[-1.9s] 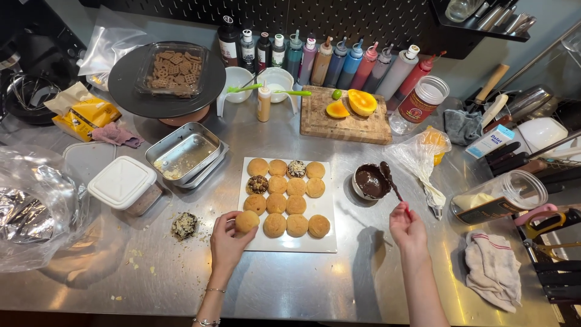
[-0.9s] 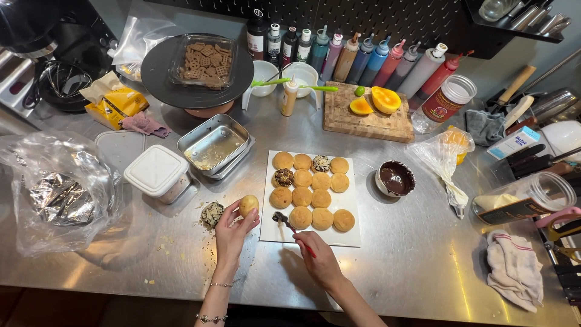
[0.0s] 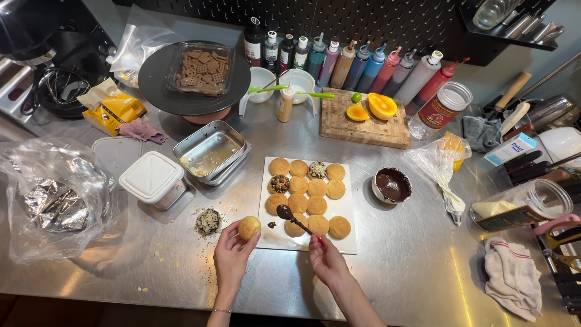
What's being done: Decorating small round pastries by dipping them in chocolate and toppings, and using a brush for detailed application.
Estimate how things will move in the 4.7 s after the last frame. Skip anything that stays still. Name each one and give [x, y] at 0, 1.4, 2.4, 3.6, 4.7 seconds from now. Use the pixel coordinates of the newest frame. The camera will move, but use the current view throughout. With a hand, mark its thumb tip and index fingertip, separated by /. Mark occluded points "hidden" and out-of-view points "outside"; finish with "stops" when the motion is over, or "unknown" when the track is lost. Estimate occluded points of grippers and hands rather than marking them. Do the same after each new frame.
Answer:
red-handled chocolate spoon: [300, 224] [411, 196] [336, 230] [339, 227] [397, 210]
plain golden round pastry: [249, 227] hidden [280, 223] stops
plain golden round pastry: [295, 226] [295, 226] [257, 199] [272, 204] [297, 222]
left hand: [258, 235]/[242, 223] [306, 236]/[291, 211] [255, 195]/[258, 195] [282, 215]/[266, 193] [298, 233]/[298, 213]
right hand: [322, 233]/[315, 234] [427, 199]/[412, 200] [358, 234]/[341, 233] [364, 225]/[345, 228] [414, 220]/[405, 214]

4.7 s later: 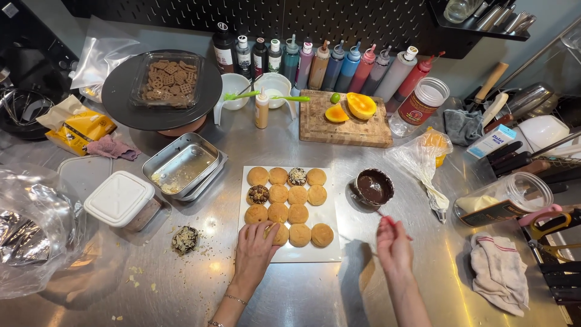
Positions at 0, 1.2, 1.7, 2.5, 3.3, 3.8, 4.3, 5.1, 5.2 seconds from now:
red-handled chocolate spoon: [379, 213] [385, 206] [355, 237] [316, 253] [333, 235] [364, 222] [394, 195] [388, 207] [389, 206]
plain golden round pastry: [300, 235] [297, 233] [258, 212] [266, 222] [282, 231] [302, 234] stops
left hand: [279, 245]/[277, 225] [305, 242]/[294, 219] [261, 214]/[255, 202] [277, 231]/[261, 212] [294, 244]/[274, 221] [304, 245]/[301, 224] [303, 249]/[304, 227] [321, 245]/[327, 234] [323, 245]/[329, 233]
right hand: [397, 223]/[388, 218] [394, 222]/[392, 212] [385, 239]/[364, 240] [323, 263]/[318, 257] [351, 242]/[345, 241] [386, 233]/[377, 230] [405, 200]/[394, 198] [397, 224]/[394, 215] [395, 224]/[395, 214]

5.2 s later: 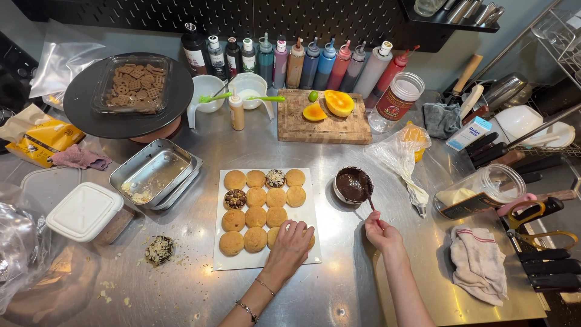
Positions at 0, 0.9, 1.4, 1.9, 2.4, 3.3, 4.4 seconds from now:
red-handled chocolate spoon: [370, 203] [318, 257] [324, 253] [345, 234] [381, 206] [381, 198] [316, 227]
plain golden round pastry: [307, 240] [262, 214] [273, 209] [290, 230] [303, 239] stops
left hand: [303, 247]/[308, 235] [264, 216]/[267, 203] [282, 220]/[269, 199] [303, 240]/[291, 216] [301, 252]/[302, 231] [263, 214]/[259, 199] [211, 247]/[211, 235]
right hand: [377, 222]/[377, 211] [325, 268]/[317, 263] [334, 263]/[327, 260] [366, 242]/[357, 239] [400, 212]/[386, 207] [397, 202]/[382, 200] [327, 234]/[319, 232]

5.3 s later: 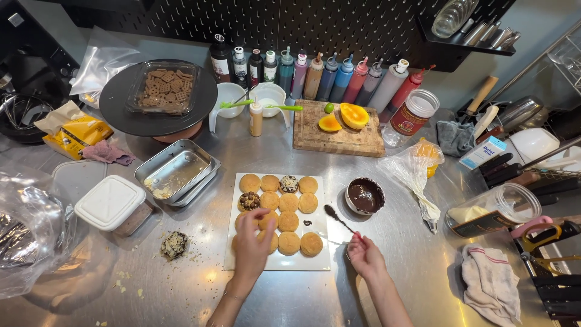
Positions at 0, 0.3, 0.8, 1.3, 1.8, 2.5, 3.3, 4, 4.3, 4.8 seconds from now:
red-handled chocolate spoon: [345, 225] [397, 201] [390, 204] [387, 216] [329, 210] [338, 209] [399, 208] [395, 206] stops
plain golden round pastry: [308, 203] [308, 203] [313, 203] [303, 168] [286, 166] [293, 171] [313, 197] [309, 203] [309, 202] [303, 203]
left hand: [273, 221]/[270, 212] [318, 207]/[303, 194] [314, 215]/[308, 196] [304, 164]/[304, 167] [285, 166]/[281, 159] [298, 173]/[289, 165] [321, 205]/[304, 192] [266, 205]/[262, 199] [173, 258]/[173, 253] [187, 260]/[166, 226]
right hand: [361, 236]/[356, 232] [413, 203]/[397, 202] [402, 210]/[389, 208] [393, 236]/[393, 227] [338, 219]/[330, 218] [348, 219]/[339, 218] [418, 211]/[402, 208] [304, 213]/[315, 198] [303, 211]/[317, 193] [286, 219]/[285, 210]

